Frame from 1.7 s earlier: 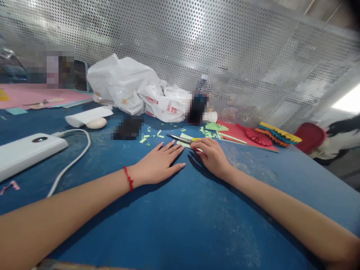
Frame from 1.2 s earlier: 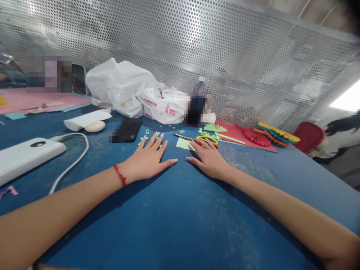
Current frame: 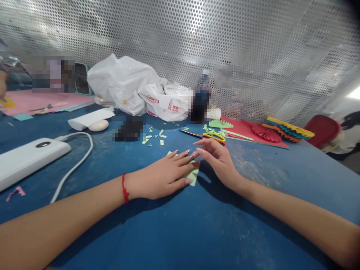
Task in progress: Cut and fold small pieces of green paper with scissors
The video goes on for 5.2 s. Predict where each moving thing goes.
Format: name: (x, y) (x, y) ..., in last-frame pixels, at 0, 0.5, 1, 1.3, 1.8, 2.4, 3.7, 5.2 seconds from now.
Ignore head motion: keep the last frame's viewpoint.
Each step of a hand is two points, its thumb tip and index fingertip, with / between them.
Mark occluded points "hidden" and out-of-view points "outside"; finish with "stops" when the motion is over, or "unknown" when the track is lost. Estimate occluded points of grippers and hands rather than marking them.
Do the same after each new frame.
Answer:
light green paper sheet: (191, 172) (187, 174) (190, 180) (189, 172) (197, 157) (187, 158) (185, 160) (192, 149)
left hand: (193, 184)/(203, 167) (183, 168)/(200, 161) (189, 184)/(197, 160) (189, 173)/(201, 158) (198, 156)/(207, 137) (146, 120)/(134, 111) (136, 116)/(125, 102) (194, 146)/(194, 141)
right hand: (199, 150)/(196, 145) (198, 147)/(197, 145) (192, 157)/(190, 147) (192, 155)/(191, 148) (198, 149)/(200, 140) (197, 150)/(197, 142) (195, 151)/(196, 143) (202, 148)/(205, 143)

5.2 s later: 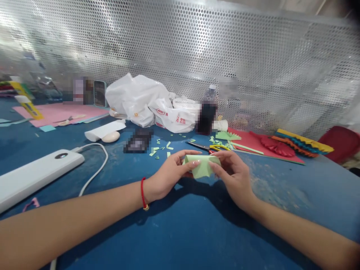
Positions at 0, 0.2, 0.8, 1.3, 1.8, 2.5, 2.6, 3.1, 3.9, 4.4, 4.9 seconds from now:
light green paper sheet: (201, 165) (205, 168) (201, 184) (206, 168) (204, 170) (203, 172) (203, 172) (203, 171) (204, 173) (203, 173) (202, 168)
left hand: (203, 161)/(202, 155) (205, 163)/(204, 155) (209, 174)/(205, 149) (208, 170)/(204, 160) (205, 169)/(196, 178) (202, 166)/(194, 180) (202, 166)/(193, 180) (203, 167)/(194, 179) (203, 167)/(194, 180) (203, 167)/(194, 181) (198, 161)/(190, 176)
right hand: (211, 163)/(214, 157) (213, 161)/(207, 154) (201, 178)/(206, 181) (205, 163)/(208, 166) (207, 160)/(209, 170) (205, 164)/(211, 173) (205, 164)/(212, 173) (204, 164)/(211, 172) (208, 162)/(212, 170) (209, 160)/(214, 170) (206, 164)/(210, 175)

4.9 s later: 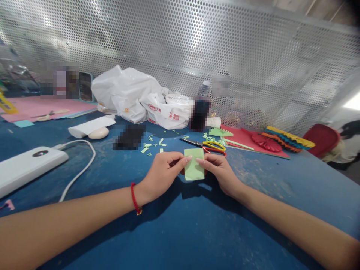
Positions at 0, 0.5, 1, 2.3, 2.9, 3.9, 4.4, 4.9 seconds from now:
light green paper sheet: (194, 164) (192, 161) (191, 159) (197, 155) (197, 155) (196, 152) stops
left hand: (190, 157)/(182, 173) (190, 155)/(183, 171) (189, 154)/(183, 170) (195, 169)/(190, 175) (196, 169)/(191, 175) (195, 166)/(192, 172) (195, 166)/(192, 171) (198, 166)/(194, 171)
right hand: (198, 161)/(202, 171) (195, 164)/(195, 169) (194, 167)/(196, 171) (200, 156)/(204, 168) (199, 157)/(203, 167) (197, 162)/(200, 168) stops

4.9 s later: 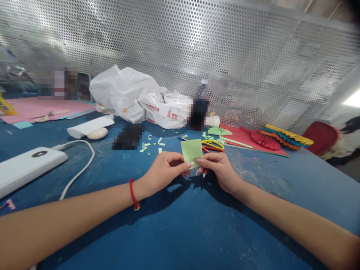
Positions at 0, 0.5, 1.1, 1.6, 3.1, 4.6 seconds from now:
light green paper sheet: (192, 152) (193, 164) (197, 163) (196, 170) (194, 170) (182, 160)
left hand: (195, 165)/(192, 170) (191, 158)/(186, 168) (193, 161)/(189, 171) (191, 157)/(186, 172) (188, 158)/(182, 171) (179, 143)/(173, 152)
right hand: (196, 160)/(196, 167) (192, 165)/(189, 166) (198, 156)/(199, 164) (195, 161)/(201, 168) (193, 162)/(199, 171) (205, 172)/(210, 176)

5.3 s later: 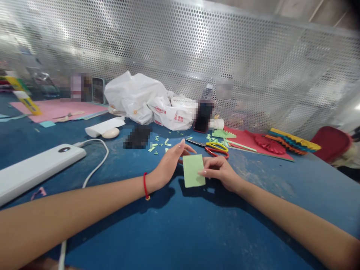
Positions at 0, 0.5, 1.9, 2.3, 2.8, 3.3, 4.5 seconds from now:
light green paper sheet: (194, 170) (189, 180) (189, 162) (192, 170) stops
left hand: (186, 141)/(194, 155) (201, 165)/(194, 175) (198, 160)/(184, 164) (201, 166)/(193, 176) (187, 162)/(190, 146) (188, 172)/(192, 159) (190, 172)/(192, 158)
right hand: (198, 172)/(208, 177) (197, 175)/(202, 178) (200, 162)/(213, 164) (190, 174)/(201, 165) (203, 159)/(210, 167) (202, 162)/(207, 171) (209, 165)/(209, 169)

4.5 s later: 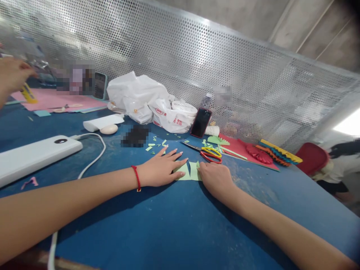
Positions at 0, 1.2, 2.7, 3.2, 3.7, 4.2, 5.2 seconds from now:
left hand: (185, 174)/(188, 161) (192, 182)/(195, 180) (196, 166)/(184, 171) (198, 178)/(182, 178) (194, 172)/(186, 176) stops
right hand: (204, 169)/(203, 173) (199, 165)/(195, 160) (193, 165)/(195, 171) (190, 172)/(194, 175) (192, 167)/(190, 171) (193, 165)/(199, 174) (192, 166)/(198, 175)

